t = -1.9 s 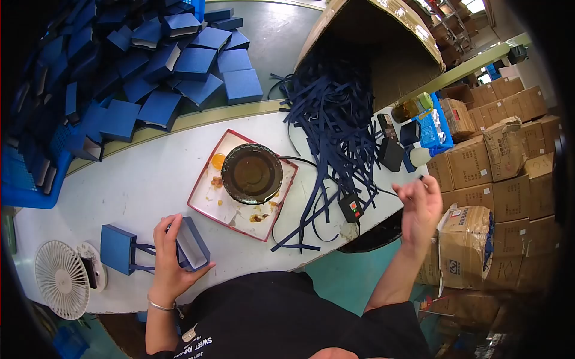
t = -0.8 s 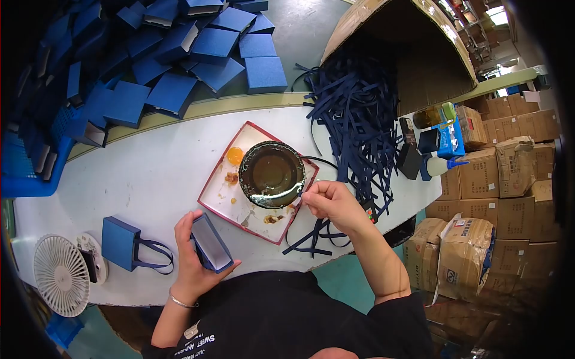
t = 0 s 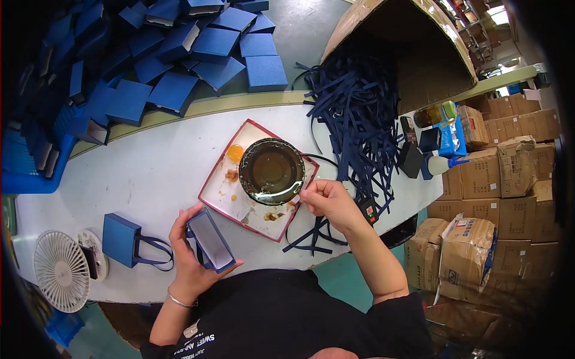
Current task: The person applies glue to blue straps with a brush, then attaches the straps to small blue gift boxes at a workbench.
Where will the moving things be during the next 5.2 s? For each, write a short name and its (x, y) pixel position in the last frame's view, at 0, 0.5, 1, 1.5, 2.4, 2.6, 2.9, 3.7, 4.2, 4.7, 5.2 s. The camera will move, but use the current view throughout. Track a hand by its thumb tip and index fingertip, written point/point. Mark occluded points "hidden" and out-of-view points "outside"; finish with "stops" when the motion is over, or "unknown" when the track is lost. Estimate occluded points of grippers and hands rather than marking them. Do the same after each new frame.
small blue gift box: (210, 241) (234, 240) (229, 247) (230, 248) (233, 249) (230, 245) (232, 241) (237, 242) (243, 251) (243, 254) (243, 257)
navy ribbon strap: (306, 199) (291, 255) (284, 256) (280, 258) (314, 230) (306, 237) (285, 231) (284, 235) (292, 248) (288, 251) (289, 257)
left hand: (241, 261)/(187, 210) (256, 252)/(243, 220) (252, 264)/(259, 254) (256, 265)/(252, 241) (250, 260)/(237, 237) (247, 255)/(232, 230) (252, 253)/(239, 226) (254, 254)/(240, 220) (261, 264)/(259, 241) (262, 269)/(261, 248) (261, 273)/(259, 251)
right hand: (301, 191)/(307, 199) (275, 260)/(283, 257) (264, 263)/(275, 258) (258, 273)/(262, 255) (367, 199)/(360, 198) (341, 202)/(333, 206) (304, 198)/(304, 206) (306, 206)/(306, 212) (272, 248)/(281, 249) (268, 249)/(282, 250) (269, 260)/(281, 258)

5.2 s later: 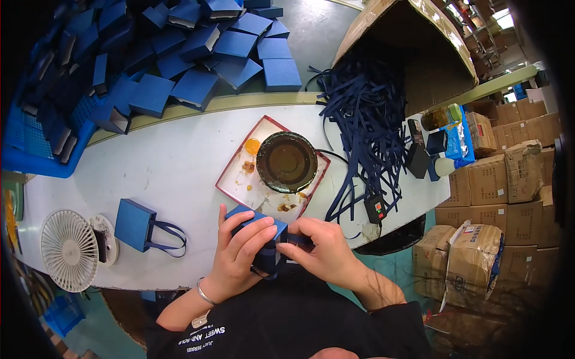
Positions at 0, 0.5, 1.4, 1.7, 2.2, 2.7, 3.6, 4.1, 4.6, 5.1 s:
small blue gift box: (258, 238) (161, 237) (122, 235) stops
small blue gift box: (110, 118) (110, 118) (126, 133) (195, 205) (211, 225) (211, 225) (211, 225) (211, 225) (216, 223) (229, 227)
navy ribbon strap: (301, 241) (218, 225) (177, 230) (177, 230) (177, 230) (177, 230) (177, 230) (177, 230) hidden hidden
navy ribbon strap: hidden hidden hidden (361, 219) (372, 219) (323, 249) (301, 247) (315, 247) (321, 197) (317, 189)
left hand: (273, 256)/(274, 230) (175, 253)/(161, 209) (121, 147)/(110, 132) (195, 224)/(169, 202) (234, 258)/(210, 231) (305, 272)/(316, 242) (303, 260)/(304, 253) (280, 268)/(285, 252) (236, 251)/(207, 190) (254, 249)/(213, 195)
right hand: (283, 240)/(294, 239) (277, 258)/(277, 238) (352, 228)/(353, 225) (365, 198)/(367, 195) (374, 218)/(371, 209) (323, 262)/(317, 255) (301, 269)/(301, 266) (318, 232)/(316, 229) (321, 192)/(320, 196) (314, 183)/(318, 190)

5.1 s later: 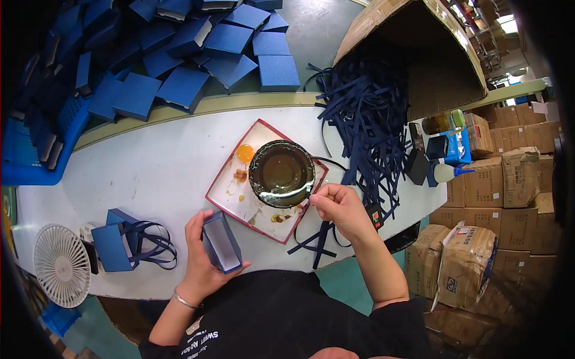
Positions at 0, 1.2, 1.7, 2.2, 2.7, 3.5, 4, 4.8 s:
small blue gift box: (221, 242) (246, 244) (244, 252) (245, 255) (227, 245) (240, 250) (250, 247) (251, 246)
navy ribbon strap: (314, 203) (300, 264) (294, 266) (290, 271) (311, 250) (319, 252) (310, 242) (308, 244)
left hand: (247, 264)/(203, 212) (265, 263)/(260, 236) (260, 269)/(269, 260) (266, 275)/(269, 259) (245, 259)/(233, 232) (255, 265)/(240, 237) (265, 264)/(259, 236) unknown
right hand: (311, 196)/(315, 204) (280, 265)/(289, 264) (274, 269)/(284, 264) (268, 271)/(283, 268) (348, 252)/(350, 247) (357, 207)/(349, 215) (317, 202)/(317, 208) (312, 195)/(311, 205)

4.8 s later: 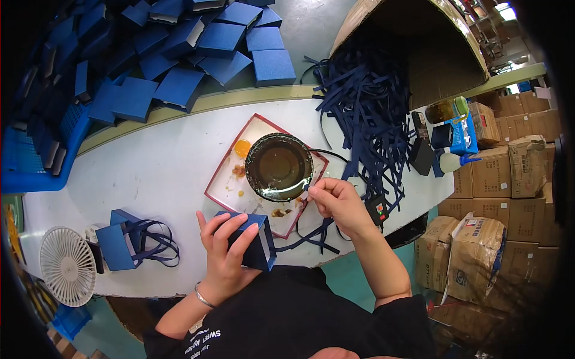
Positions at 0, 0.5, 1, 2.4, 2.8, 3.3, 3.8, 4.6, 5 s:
small blue gift box: (249, 241) (249, 240) (256, 247) (249, 260) (252, 269) (206, 258) (208, 249) (212, 242) (214, 241)
navy ribbon strap: (307, 238) (306, 239) (303, 268) (287, 264) (290, 269) (223, 226) (162, 225) hidden hidden
navy ribbon strap: hidden hidden hidden hidden hidden (343, 218) (359, 218) (319, 202) (318, 200)
right hand: (310, 188)/(310, 198) (307, 188)/(309, 198) (294, 245)/(300, 247) (271, 258)/(284, 257) (272, 266)/(286, 264) (341, 206)/(346, 208) (363, 210)/(360, 209) (313, 190)/(312, 195) (307, 188)/(308, 194)

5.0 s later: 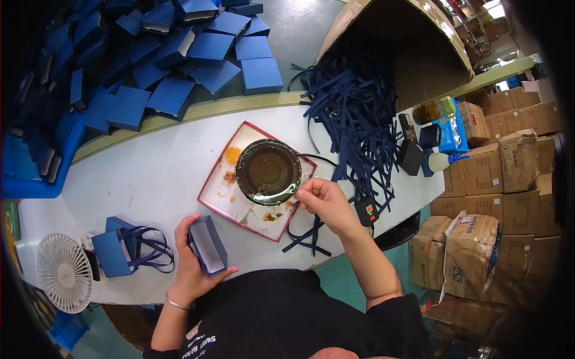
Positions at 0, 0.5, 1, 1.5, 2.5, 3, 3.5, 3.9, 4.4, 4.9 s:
small blue gift box: (208, 245) (231, 246) (233, 248) (232, 250) (221, 243) (235, 254) (237, 247) (238, 246) (240, 246) (245, 251)
navy ribbon strap: hidden (227, 249) hidden hidden (228, 268) (243, 276) (246, 270) (247, 268) (249, 269) (254, 279)
navy ribbon strap: (307, 203) (310, 233) (288, 265) (284, 262) (305, 247) (310, 236) (296, 235) (294, 232) (294, 233) (292, 253)
left hand: (237, 270)/(188, 215) (261, 264)/(221, 219) (258, 259)/(250, 240) (251, 261)/(255, 251) (245, 252)/(223, 226) (260, 266)/(239, 239) (261, 260)/(243, 230) (261, 259)/(243, 228) (260, 257)/(247, 228) (263, 262)/(256, 238)
right hand: (296, 192)/(297, 197) (303, 232)/(306, 234) (269, 267)/(278, 265) (264, 266)/(274, 260) (345, 251)/(347, 246) (364, 200)/(354, 205) (302, 195)/(301, 200) (299, 192)/(302, 199) (298, 195)/(300, 201) (276, 250)/(285, 251)

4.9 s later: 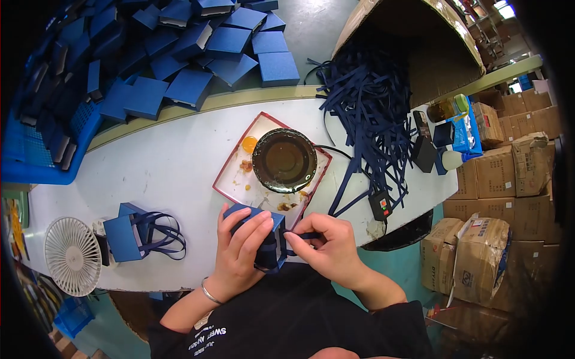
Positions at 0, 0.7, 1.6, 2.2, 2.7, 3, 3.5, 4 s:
small blue gift box: (123, 238) (123, 238) (123, 238) (120, 249) (127, 302) hidden hidden hidden
small blue gift box: (131, 211) (131, 211) (131, 211) (124, 228) (138, 291) hidden hidden hidden
small blue gift box: (259, 236) (257, 242) (218, 262) (114, 239) (139, 300) hidden hidden hidden
navy ribbon strap: (266, 265) (268, 272) (244, 263) hidden hidden hidden hidden hidden
navy ribbon strap: (305, 239) (300, 243) (262, 256) hidden hidden hidden hidden hidden
left hand: (275, 249)/(270, 222) (275, 257)/(276, 238) (240, 274)/(225, 242) (145, 263)/(138, 209) (150, 297)/(150, 290) (188, 323)/(175, 304) (295, 291)/(292, 279) (301, 287)/(305, 273)
right hand: (290, 235)/(298, 237) (282, 241)/(293, 239) (296, 261)/(302, 248) (284, 283)/(291, 283) (290, 288)/(296, 286) (275, 300)/(291, 296) (293, 284)/(311, 284) (302, 278)/(314, 268)

